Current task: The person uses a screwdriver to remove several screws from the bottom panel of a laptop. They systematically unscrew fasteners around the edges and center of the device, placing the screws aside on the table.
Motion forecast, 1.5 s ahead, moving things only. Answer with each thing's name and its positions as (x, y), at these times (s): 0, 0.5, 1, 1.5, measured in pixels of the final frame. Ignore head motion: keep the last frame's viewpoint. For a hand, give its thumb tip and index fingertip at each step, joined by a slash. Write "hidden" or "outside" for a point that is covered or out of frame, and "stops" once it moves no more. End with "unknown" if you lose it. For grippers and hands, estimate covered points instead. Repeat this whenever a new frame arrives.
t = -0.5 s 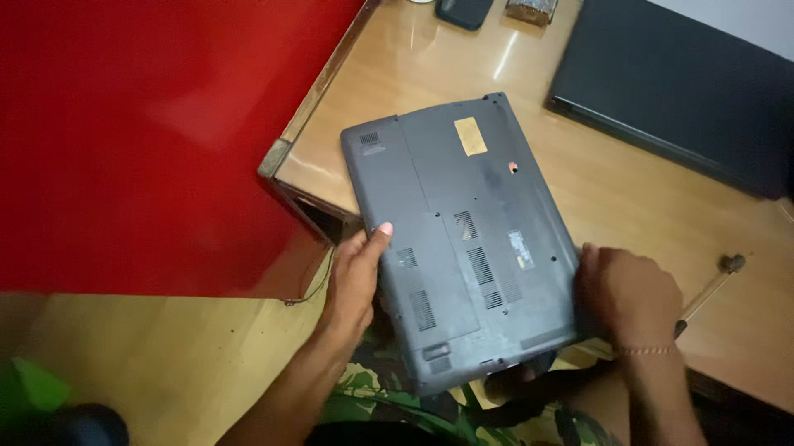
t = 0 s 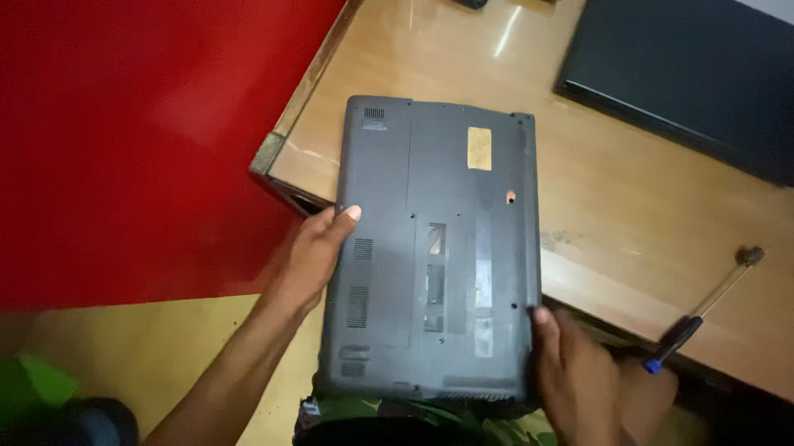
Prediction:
gray laptop with yellow sticker: (434, 251) (447, 270) (469, 261) (477, 279)
left hand: (355, 214)/(370, 227) (408, 215)/(417, 232) (432, 217)/(422, 230) (446, 237)/(399, 239)
right hand: (546, 317)/(551, 356) (468, 401)/(466, 371) (458, 388)/(466, 373) (478, 373)/(481, 366)

